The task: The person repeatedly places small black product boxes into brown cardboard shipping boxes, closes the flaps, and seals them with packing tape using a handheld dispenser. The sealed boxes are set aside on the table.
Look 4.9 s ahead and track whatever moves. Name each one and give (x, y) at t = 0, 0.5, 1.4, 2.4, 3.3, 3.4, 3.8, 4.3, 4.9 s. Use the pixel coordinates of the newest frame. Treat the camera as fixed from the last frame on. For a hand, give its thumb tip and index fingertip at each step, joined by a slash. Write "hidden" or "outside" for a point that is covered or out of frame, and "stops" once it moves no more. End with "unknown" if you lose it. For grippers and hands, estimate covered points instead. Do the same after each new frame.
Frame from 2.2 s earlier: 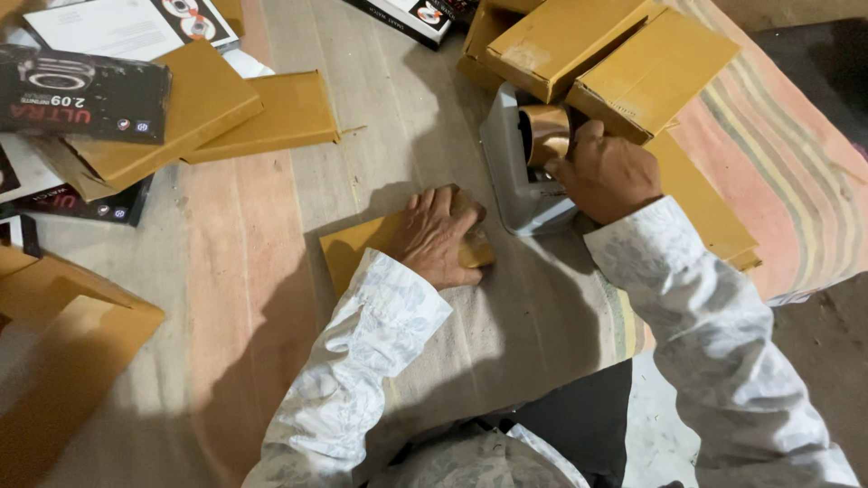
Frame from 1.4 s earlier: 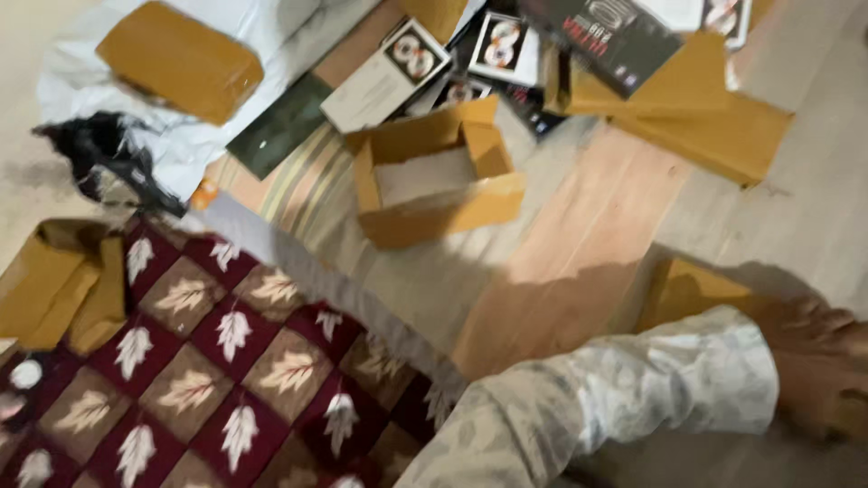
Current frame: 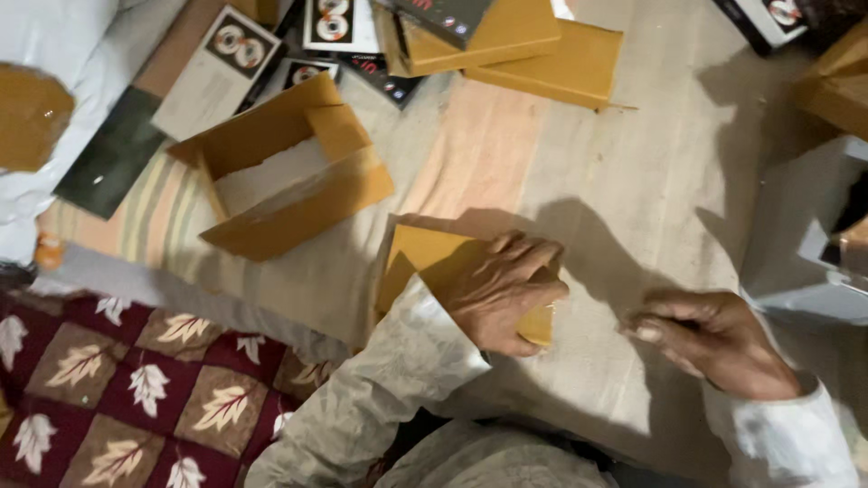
small flat brown cardboard box: (464, 285) (449, 289) (493, 243) (607, 246) (661, 302) (657, 307) (643, 330) (659, 347) (679, 349)
left hand: (530, 356)/(560, 291) (526, 294)/(526, 232) (530, 314)/(554, 196) (629, 270)/(537, 119) (642, 268)/(617, 261) (631, 279)/(611, 271) (607, 305)/(582, 288) (612, 316)/(646, 297) (795, 415)/(703, 354)
right hand: (654, 335)/(637, 330) (554, 314)/(537, 269) (566, 275)/(558, 217) (679, 245)/(757, 150) (671, 296)/(702, 282) (681, 299)/(702, 288) (741, 316)/(765, 289) (758, 359)/(692, 312) (747, 300)/(686, 310)

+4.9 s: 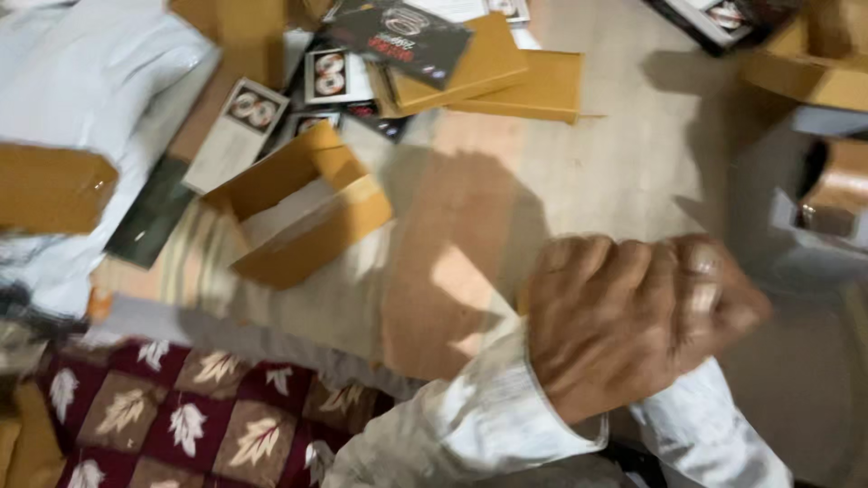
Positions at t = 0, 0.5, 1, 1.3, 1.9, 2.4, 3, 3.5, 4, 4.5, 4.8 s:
small flat brown cardboard box: (633, 289) (649, 291) (648, 272) (613, 259) (569, 243) (598, 252) (602, 249) (602, 253) (601, 249) (602, 242) (601, 240)
left hand: (721, 317)/(650, 287) (665, 278)/(623, 288) (696, 284)/(621, 262) (716, 244)/(624, 234) (560, 228)/(531, 181) (604, 227)/(559, 214) (595, 214)/(574, 210) (585, 218)/(570, 206) (583, 217)/(567, 207) (570, 210)/(566, 200) (569, 214)/(565, 201)
right hand: (676, 235)/(640, 259) (666, 246)/(643, 257) (656, 236)/(639, 243) (703, 189)/(654, 220) (584, 235)/(639, 211) (622, 226)/(659, 230) (624, 219)/(642, 223) (617, 228)/(649, 230) (628, 237)/(649, 231) (637, 214)/(641, 214) (634, 215)/(645, 214)

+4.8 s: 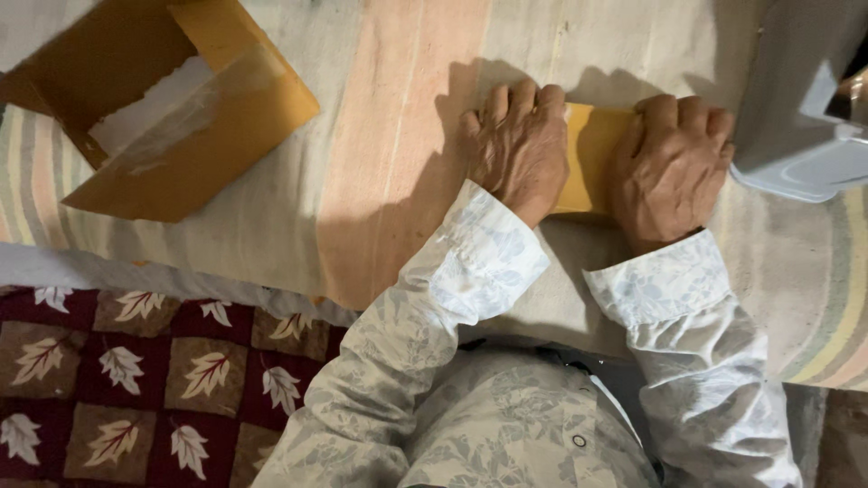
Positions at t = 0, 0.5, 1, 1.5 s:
small flat brown cardboard box: (593, 160) (613, 198) (591, 154) (570, 142)
left hand: (557, 127)/(553, 109) (600, 166)/(573, 116) (572, 125)/(550, 67) (565, 105)/(542, 97)
right hand: (637, 127)/(649, 126) (631, 185)/(678, 143) (615, 130)/(647, 103) (586, 108)/(606, 87)

